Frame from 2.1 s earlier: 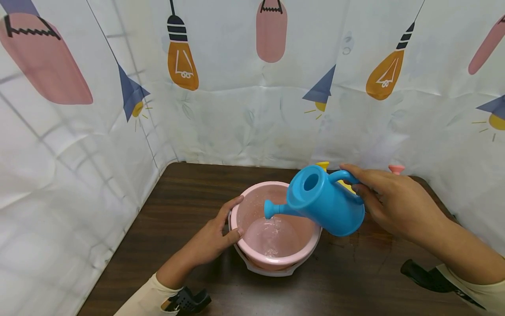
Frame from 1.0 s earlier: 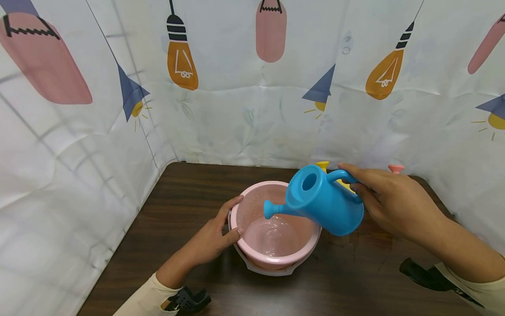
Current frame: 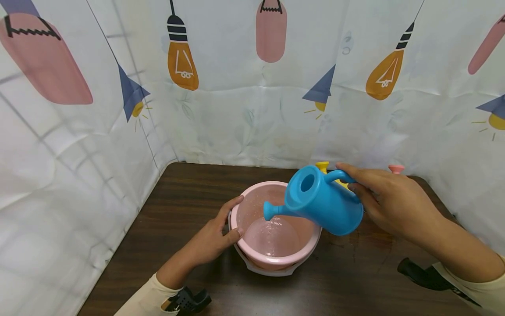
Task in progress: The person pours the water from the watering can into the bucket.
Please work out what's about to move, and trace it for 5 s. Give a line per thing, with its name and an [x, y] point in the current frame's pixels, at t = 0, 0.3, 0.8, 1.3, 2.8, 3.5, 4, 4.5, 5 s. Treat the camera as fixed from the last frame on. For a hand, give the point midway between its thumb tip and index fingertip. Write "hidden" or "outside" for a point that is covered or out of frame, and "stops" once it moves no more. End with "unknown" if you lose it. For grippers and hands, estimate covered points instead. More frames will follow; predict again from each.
right hand: [341, 181] [340, 180] [337, 181] [334, 181] [329, 179] stops

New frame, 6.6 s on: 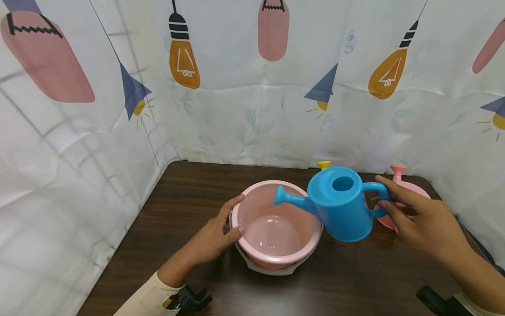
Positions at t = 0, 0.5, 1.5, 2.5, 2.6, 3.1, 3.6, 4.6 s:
blue watering can: [341, 205] [348, 209] [378, 207] [388, 196] [387, 196] [378, 196] [373, 199] [371, 202]
right hand: [377, 196] [384, 208] [414, 219] [415, 218] [412, 218] [393, 219] [384, 222] [377, 225]

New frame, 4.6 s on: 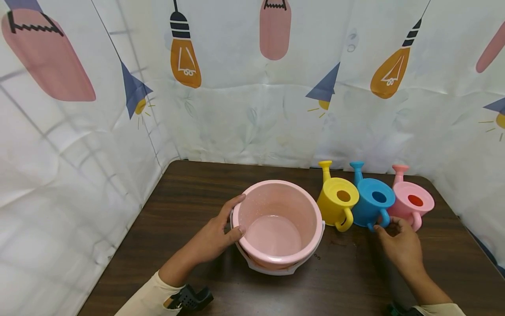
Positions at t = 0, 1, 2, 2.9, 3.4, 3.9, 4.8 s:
pink watering can: [410, 204] [410, 204] [409, 204] [418, 201] [432, 189] [433, 183] [396, 191]
right hand: [379, 225] [423, 221] [416, 227] [435, 224] [458, 214] [468, 203] [431, 208]

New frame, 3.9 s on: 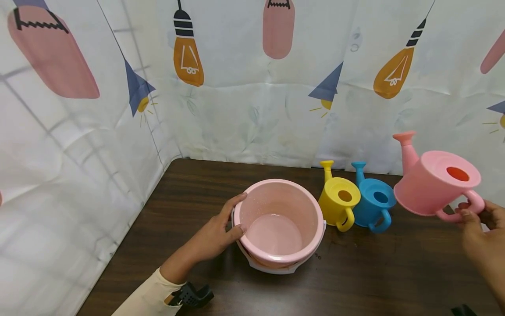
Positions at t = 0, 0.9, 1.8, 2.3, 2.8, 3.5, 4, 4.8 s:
pink watering can: [436, 183] [398, 191] [372, 203] [362, 208] [358, 211] [349, 212] [345, 209] [342, 208]
right hand: [470, 204] [433, 208] [406, 215] [397, 215] [393, 214] [386, 211] [376, 203] [367, 195]

